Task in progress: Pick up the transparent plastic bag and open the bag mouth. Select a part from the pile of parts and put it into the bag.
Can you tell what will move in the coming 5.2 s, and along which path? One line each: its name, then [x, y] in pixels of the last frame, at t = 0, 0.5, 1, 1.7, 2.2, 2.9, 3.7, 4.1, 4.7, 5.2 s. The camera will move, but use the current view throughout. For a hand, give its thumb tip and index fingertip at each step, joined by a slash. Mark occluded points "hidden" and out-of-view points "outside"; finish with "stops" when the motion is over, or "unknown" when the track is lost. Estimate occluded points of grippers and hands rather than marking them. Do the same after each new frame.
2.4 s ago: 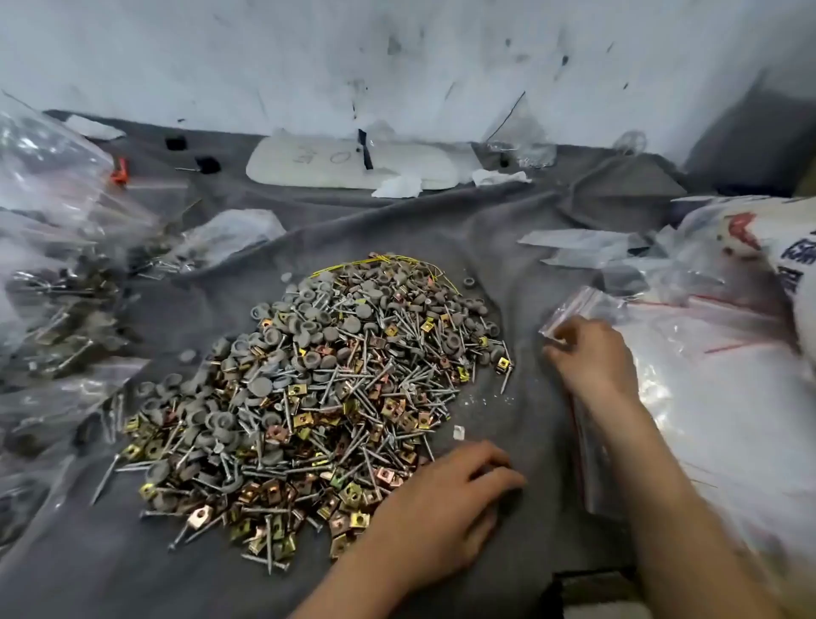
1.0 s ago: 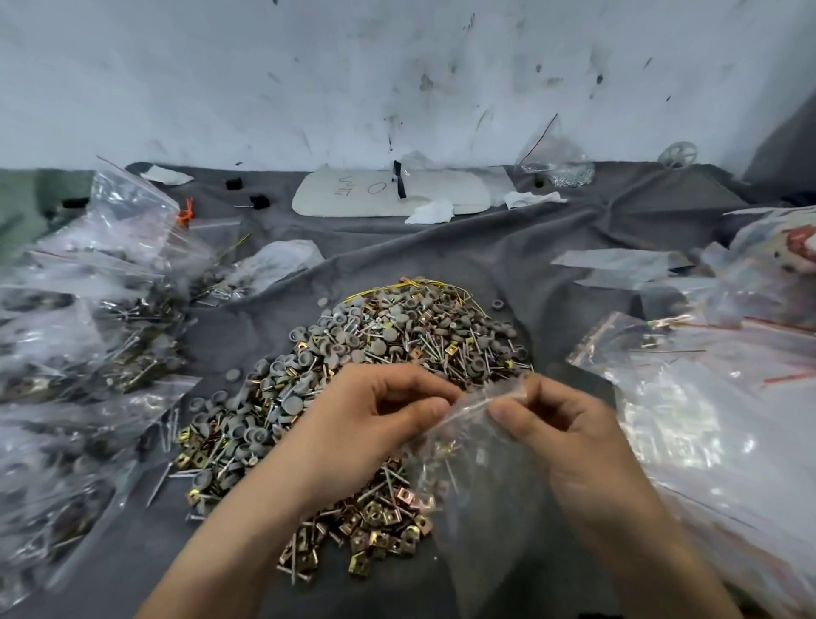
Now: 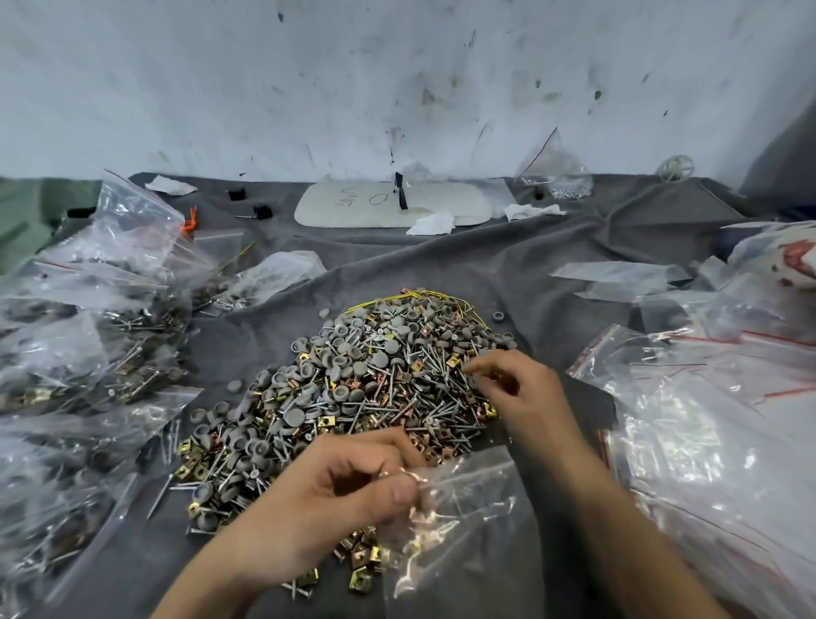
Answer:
transparent zip bag: [464, 536] [421, 525] [440, 473] [405, 449] [412, 450] [412, 433] [388, 435] [388, 461] [348, 448] [323, 444]
left hand: [430, 487]/[421, 527] [404, 476]/[395, 498] [410, 436]/[412, 453] [372, 408]/[379, 422] [391, 421]/[396, 430] [380, 402]/[388, 413] [352, 406]/[361, 419] [356, 422]/[364, 430] [299, 403]/[314, 411] [296, 410]/[307, 418]
right hand: [471, 378]/[459, 370] [457, 341]/[457, 331] [473, 335]/[466, 323] [444, 405]/[447, 399] [466, 315]/[467, 307] [470, 431]/[459, 422] [473, 412]/[468, 406] [381, 372]/[364, 372] [443, 491]/[447, 474] [459, 450]/[455, 455]

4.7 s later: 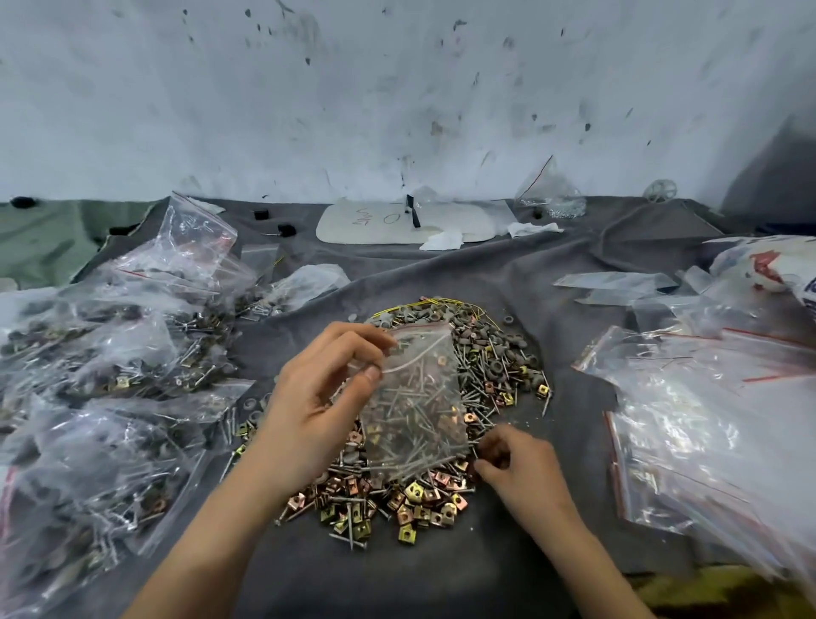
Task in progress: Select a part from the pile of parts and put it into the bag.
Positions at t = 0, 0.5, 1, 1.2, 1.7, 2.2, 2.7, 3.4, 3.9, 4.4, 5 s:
transparent zip bag: [413, 400] [390, 400] [407, 407] [402, 404] [380, 390] [374, 392] [383, 399] [362, 387] [398, 405] [390, 398] [390, 404]
silver screw: hidden [492, 407] [421, 361] hidden hidden hidden hidden hidden hidden hidden hidden
left hand: [377, 364]/[384, 374] [370, 372]/[375, 382] [392, 385]/[400, 390] [380, 379]/[387, 387] [346, 362]/[353, 371] [338, 367]/[347, 378] [359, 375]/[366, 384] [328, 367]/[339, 373] [378, 385]/[383, 396] [364, 377]/[371, 390] [361, 385]/[369, 396]
right hand: [470, 463]/[473, 448] [487, 420]/[486, 422] [421, 335]/[410, 306] [467, 310]/[460, 296] [405, 460]/[421, 455] [433, 419]/[432, 421] [389, 332]/[391, 319] [429, 434]/[434, 438] [421, 323]/[417, 314] [451, 435]/[452, 425] [474, 404]/[460, 396]

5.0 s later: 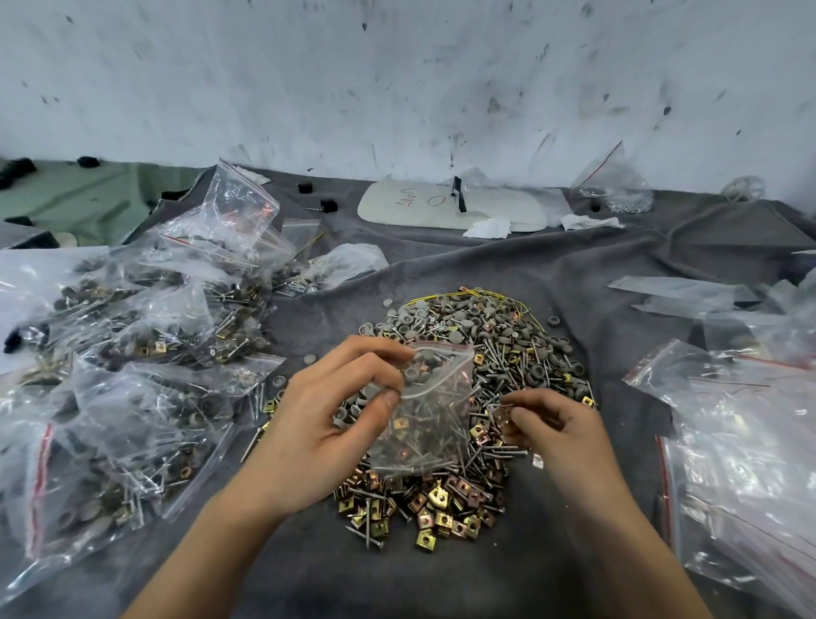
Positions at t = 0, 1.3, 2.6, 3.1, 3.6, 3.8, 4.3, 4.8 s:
transparent zip bag: [423, 408] [408, 392] [430, 408] [455, 436] [446, 422] [421, 410] [417, 409] [449, 426]
left hand: [394, 385]/[401, 397] [376, 376]/[385, 389] [404, 390]/[414, 402] [429, 411]/[437, 422] [413, 401]/[424, 413] [391, 388]/[400, 403] [385, 389]/[393, 401] [414, 406]/[423, 419]
right hand: [511, 412]/[497, 402] [441, 455]/[446, 445] [506, 470]/[511, 466] [484, 369]/[464, 357] [525, 373]/[519, 328] [499, 470]/[502, 470] [492, 509]/[494, 503] [519, 398]/[537, 386]

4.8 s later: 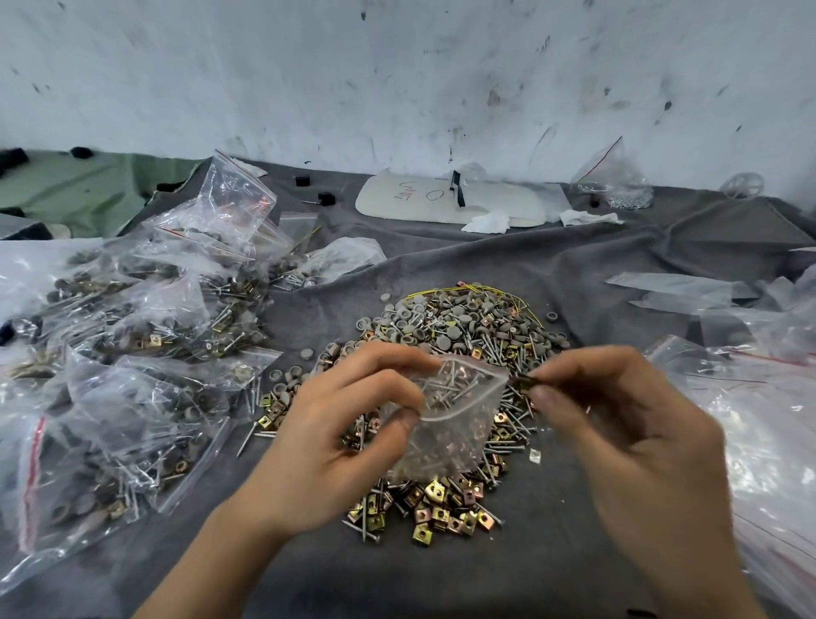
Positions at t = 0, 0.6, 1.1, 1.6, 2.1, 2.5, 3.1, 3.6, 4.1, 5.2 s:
transparent zip bag: [446, 420] [424, 400] [423, 401] [470, 427] [446, 419] [443, 423] [456, 427] [386, 406] [368, 403] [378, 396]
left hand: [412, 400]/[421, 414] [386, 375]/[402, 387] [388, 376]/[401, 389] [439, 409]/[453, 419] [409, 392]/[421, 406] [409, 397]/[420, 409] [422, 398]/[431, 414] [350, 363]/[367, 370] [341, 368]/[357, 377] [346, 373]/[360, 381]
right hand: [518, 393]/[536, 380] [479, 504]/[489, 499] [494, 484]/[497, 481] [518, 365]/[504, 339] [537, 408]/[542, 395] [548, 409]/[546, 404] [502, 354]/[497, 346] [491, 358]/[483, 351] [458, 328]/[462, 326] [431, 362]/[428, 355]

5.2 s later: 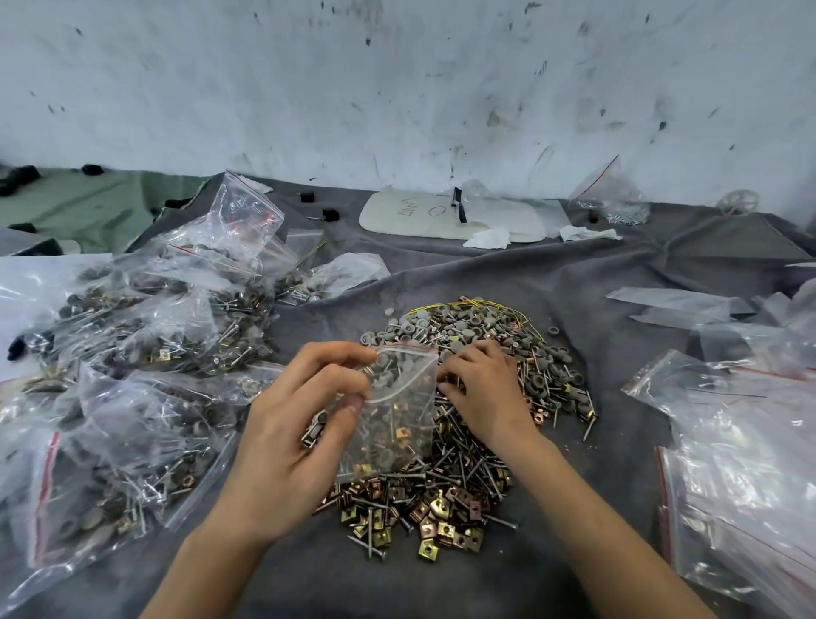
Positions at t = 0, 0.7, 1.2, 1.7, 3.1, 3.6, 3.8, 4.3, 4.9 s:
transparent zip bag: [388, 412] [397, 414] [385, 416] [392, 415] [370, 421] [381, 424] [378, 422] [352, 421] [344, 419]
left hand: [357, 390]/[370, 397] [360, 392]/[378, 402] [351, 388]/[370, 399] [351, 388]/[373, 399] [332, 389]/[354, 396] [345, 392]/[365, 400] [340, 391]/[361, 397] [314, 392]/[333, 402] [312, 376]/[330, 380]
right hand: [436, 377]/[433, 370] [451, 302]/[441, 296] [420, 379]/[421, 378] [420, 304]/[417, 291] [396, 377]/[404, 383] [388, 334]/[393, 338] [422, 313]/[420, 313] [401, 393]/[405, 389] [411, 372]/[419, 372]

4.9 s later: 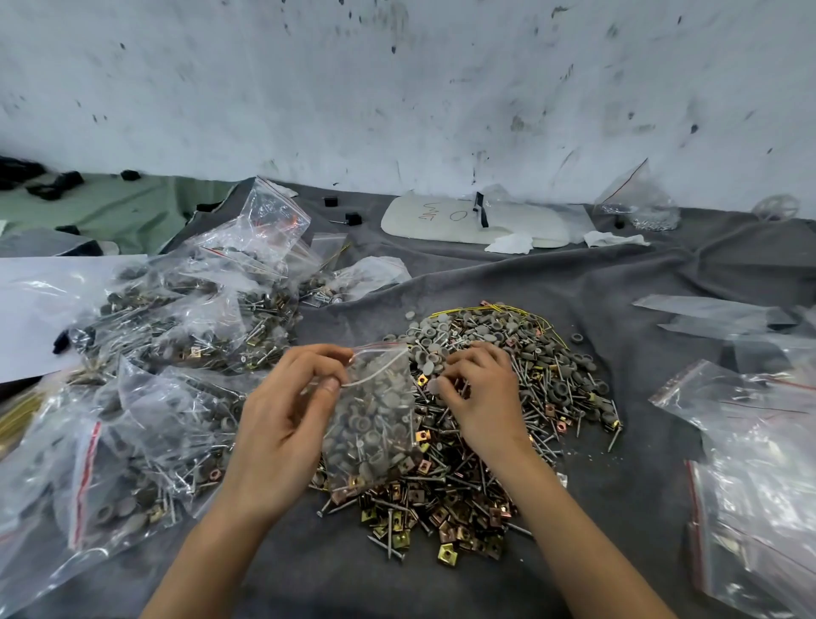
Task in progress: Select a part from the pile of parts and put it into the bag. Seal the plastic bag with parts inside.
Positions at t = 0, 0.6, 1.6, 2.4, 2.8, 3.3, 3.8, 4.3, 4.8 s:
transparent zip bag: [367, 419] [371, 417] [368, 420] [414, 441] [426, 460] [425, 470] [429, 474] [437, 476] [443, 478]
round gray plastic cap: [433, 385] [448, 351] hidden hidden hidden hidden hidden hidden hidden
left hand: [336, 376]/[353, 380] [343, 372]/[356, 380] [335, 377]/[357, 387] [387, 393]/[406, 406] [401, 407]/[415, 380] [403, 424]/[400, 351] [421, 426]/[416, 360] [429, 429]/[429, 355] [436, 435]/[449, 360]
right hand: [431, 375]/[439, 375] [450, 344]/[448, 350] [396, 438]/[398, 422] [434, 386]/[439, 378] [476, 426]/[476, 392] [467, 445]/[472, 445] [460, 447]/[465, 446] [454, 439]/[458, 440] [444, 443]/[448, 438]

